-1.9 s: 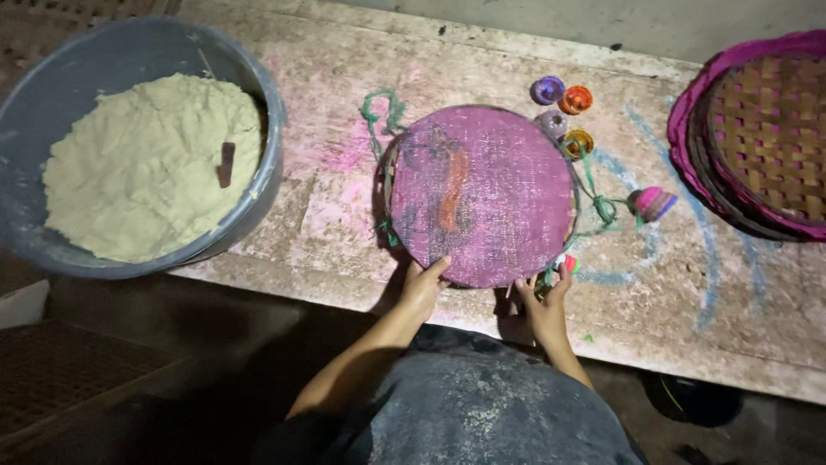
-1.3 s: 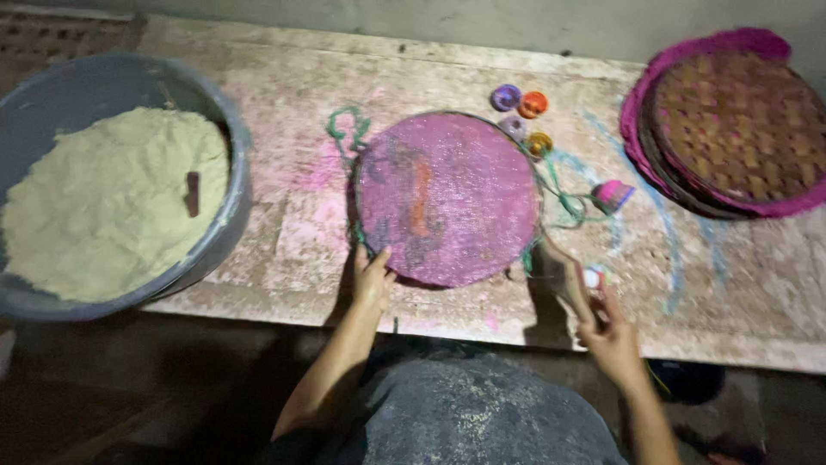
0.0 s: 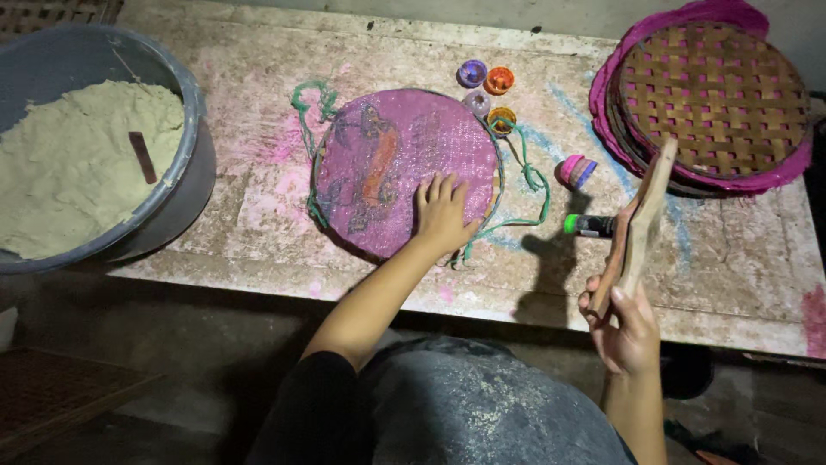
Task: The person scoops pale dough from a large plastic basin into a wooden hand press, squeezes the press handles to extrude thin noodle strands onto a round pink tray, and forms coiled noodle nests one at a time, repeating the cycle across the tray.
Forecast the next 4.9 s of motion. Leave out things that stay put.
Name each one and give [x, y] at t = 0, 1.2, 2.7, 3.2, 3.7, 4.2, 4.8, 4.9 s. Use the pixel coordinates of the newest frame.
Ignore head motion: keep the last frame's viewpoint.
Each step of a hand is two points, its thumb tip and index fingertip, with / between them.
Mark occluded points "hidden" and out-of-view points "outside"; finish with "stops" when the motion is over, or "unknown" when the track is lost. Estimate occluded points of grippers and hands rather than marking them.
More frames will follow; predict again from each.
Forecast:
round pink mesh tray: [407, 174] [421, 175] [437, 193] stops
wooden noodle hand press: [630, 232] [614, 228] outside outside [31, 296] [99, 212] [105, 198] [115, 186]
large gray plastic basin of dough: [71, 151] [71, 151] [160, 193] [165, 196] [155, 176] [173, 184] stops
reddish-brown dough spatula: [142, 156] [142, 156] [142, 156] [142, 156] [142, 156] [239, 190] [150, 214] [142, 201]
left hand: [479, 221]/[465, 180] [341, 129]/[330, 142] [26, 299]/[44, 279] [34, 299]/[45, 296] [90, 281]/[93, 267] [145, 217]/[166, 221] [147, 210]/[171, 214] [155, 202]/[160, 198]
right hand: [618, 293]/[610, 266] [596, 290]/[598, 260] [316, 205]/[333, 191] [312, 222]/[319, 214] [368, 184]/[370, 139] [361, 238]/[369, 220] [310, 258]/[292, 234] [300, 247]/[276, 217]

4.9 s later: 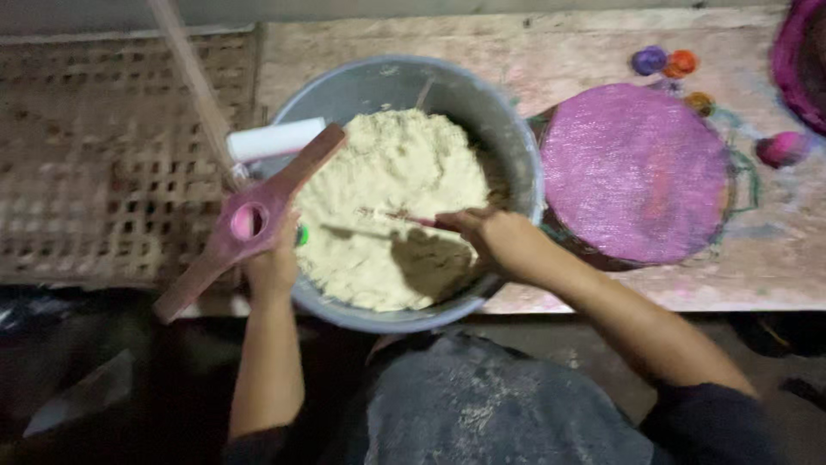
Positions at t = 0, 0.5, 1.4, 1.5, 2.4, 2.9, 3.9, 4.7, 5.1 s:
wooden noodle hand press: [248, 207] [297, 181] [388, 197] [398, 200] [396, 202] [391, 196] [359, 187] [383, 194] [384, 189]
reddish-brown dough spatula: [426, 221] [380, 193] [430, 204] [405, 203] [372, 230] [364, 210] [422, 175] [378, 211] [391, 203]
left hand: [287, 218]/[288, 213] [329, 186]/[304, 166] [384, 214]/[380, 151] [410, 217]/[396, 137] [418, 237]/[392, 159] [418, 217]/[406, 148] [382, 210]/[358, 143] [418, 213]/[392, 145] [400, 216]/[388, 157]
right hand: [467, 245]/[435, 218] [384, 198]/[379, 188] [494, 219]/[494, 203] [496, 212]/[487, 206] [441, 235]/[441, 220] [448, 220]/[436, 204] [519, 202]/[507, 182] [456, 236]/[443, 209] [469, 230]/[450, 199]

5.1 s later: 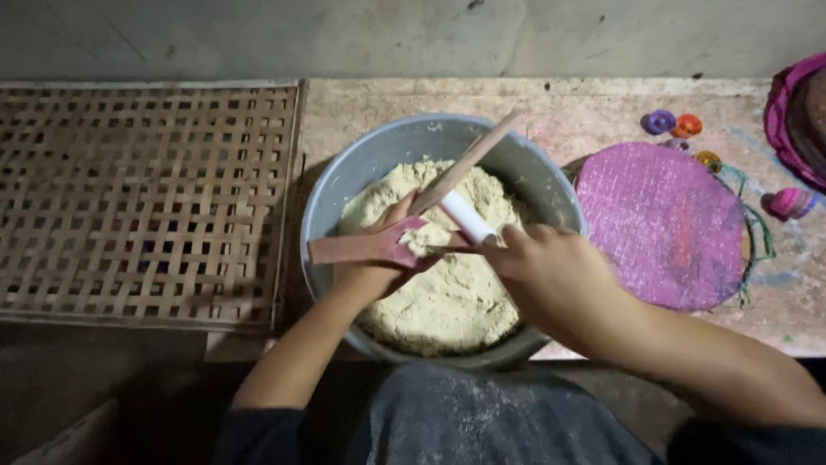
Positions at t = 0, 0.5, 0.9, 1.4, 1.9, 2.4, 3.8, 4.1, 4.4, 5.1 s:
round pink mesh tray: [661, 226] [661, 226] [661, 226] [661, 226] [661, 226] [661, 226] [557, 234] [595, 242] [633, 252] [724, 231]
wooden noodle hand press: [413, 232] [417, 231] [374, 203] [389, 190] [424, 196] [574, 323] outside outside [802, 268] [735, 276]
reddish-brown dough spatula: [462, 249] [449, 242] [473, 210] [453, 229] [441, 267] [429, 306] stops
left hand: [429, 258]/[418, 202] [424, 261]/[421, 211] [411, 223]/[393, 173] [406, 200]/[364, 151] [410, 236]/[438, 229] [565, 341]/[567, 313] [499, 192]/[490, 195] [522, 226]/[524, 226] [550, 256]/[542, 240] [647, 220]/[664, 196]
right hand: [511, 273]/[490, 244] [493, 273]/[481, 243] [497, 242]/[478, 206] [464, 253]/[457, 219] [517, 228]/[517, 158] [669, 368]/[732, 314] outside outside outside/[771, 296] [808, 289]/[748, 324]

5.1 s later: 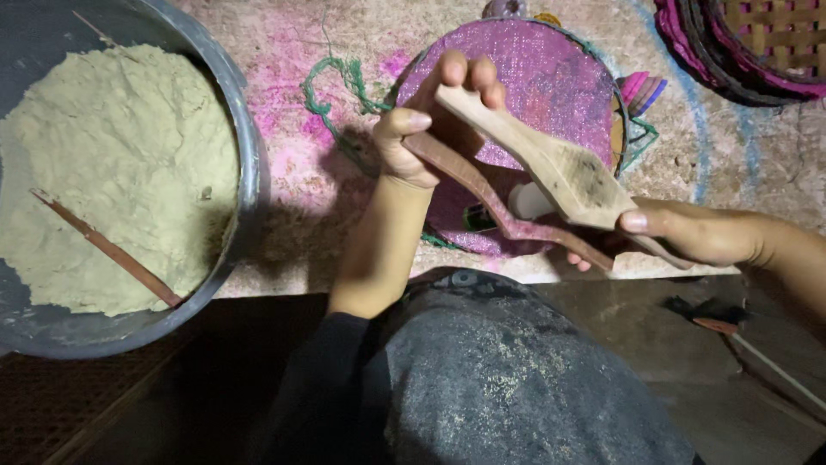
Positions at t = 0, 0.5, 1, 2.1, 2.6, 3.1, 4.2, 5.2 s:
wooden noodle hand press: [536, 194] [499, 184] [498, 179] [515, 161] [582, 141] [623, 180] [629, 172] [630, 191]
coiled noodle nest: hidden [448, 202] [448, 202] [448, 202] [448, 202] [447, 203] [405, 194] hidden
left hand: [421, 118]/[452, 79] [371, 102]/[403, 94] [365, 91]/[391, 89] [435, 145]/[462, 148] [423, 178]/[438, 143] [432, 187]/[442, 185] [403, 201]/[406, 173] [515, 248]/[508, 175]
right hand: [615, 210]/[568, 239] [555, 209]/[548, 233] [555, 209]/[558, 243] [573, 202]/[552, 202] [632, 199]/[570, 196] [668, 249]/[587, 209] [681, 246]/[582, 214] [627, 215]/[574, 257]

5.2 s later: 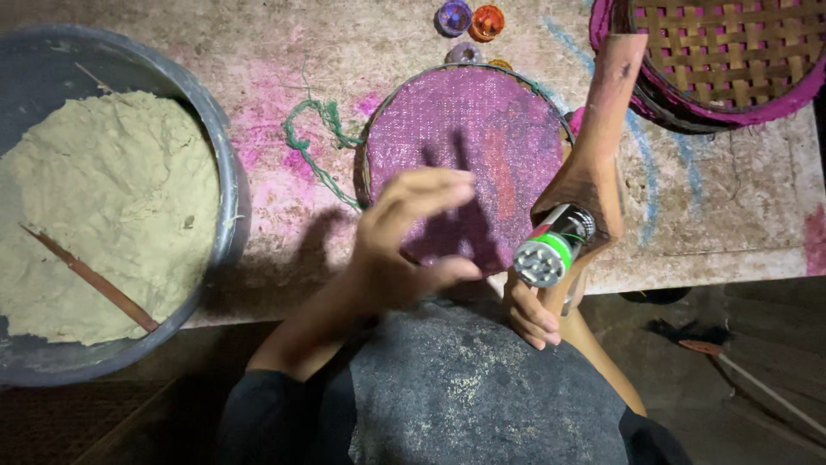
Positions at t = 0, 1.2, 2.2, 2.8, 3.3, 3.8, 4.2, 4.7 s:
wooden noodle hand press: [583, 213] [537, 180] [467, 204] [487, 198] [476, 185] [485, 174] [494, 186] [504, 171]
left hand: [476, 265]/[464, 199] [265, 279]/[245, 268] [445, 236]/[463, 192] [366, 140]/[391, 131] [362, 124]/[382, 130] [363, 107]/[387, 115] [376, 118]/[401, 127] [427, 171]/[444, 173]
right hand: [586, 236]/[537, 275] [580, 207]/[502, 243] [537, 259]/[518, 181] [543, 210]/[540, 248] [517, 206]/[515, 202] [529, 201]/[532, 195] [535, 211]/[541, 212] [549, 204]/[538, 214]

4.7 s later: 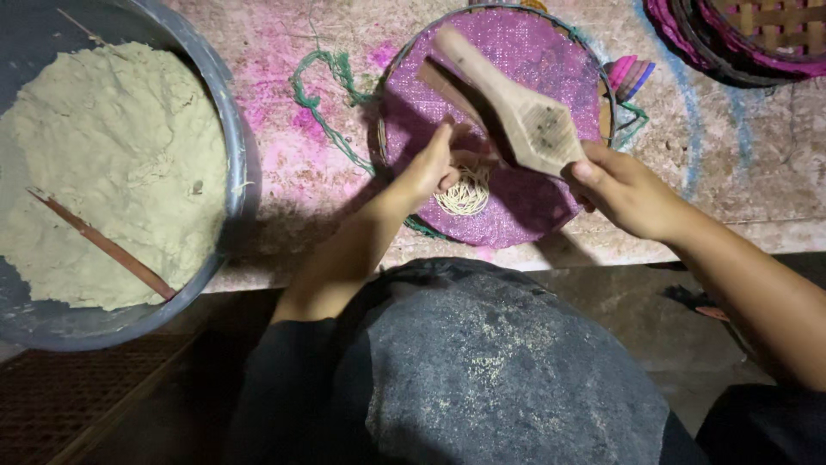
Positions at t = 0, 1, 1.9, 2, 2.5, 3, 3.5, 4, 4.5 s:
wooden noodle hand press: [529, 127] [459, 72] [455, 35] [457, 27] [488, 44] [480, 17] [512, 10] [575, 107] [570, 127]
left hand: [444, 127]/[461, 129] [307, 25]/[344, 43] [383, 23]/[425, 35] [396, 44]/[416, 55] outside outside [450, 35]/[426, 9] [549, 173]/[575, 114] [573, 227]/[608, 172]
right hand: [578, 164]/[564, 175] [496, 80]/[515, 91] [505, 55]/[526, 76] [506, 44]/[527, 63] [553, 58]/[522, 113] [522, 43]/[532, 80] [552, 50]/[542, 83] [607, 148]/[557, 211] [596, 163]/[561, 237]

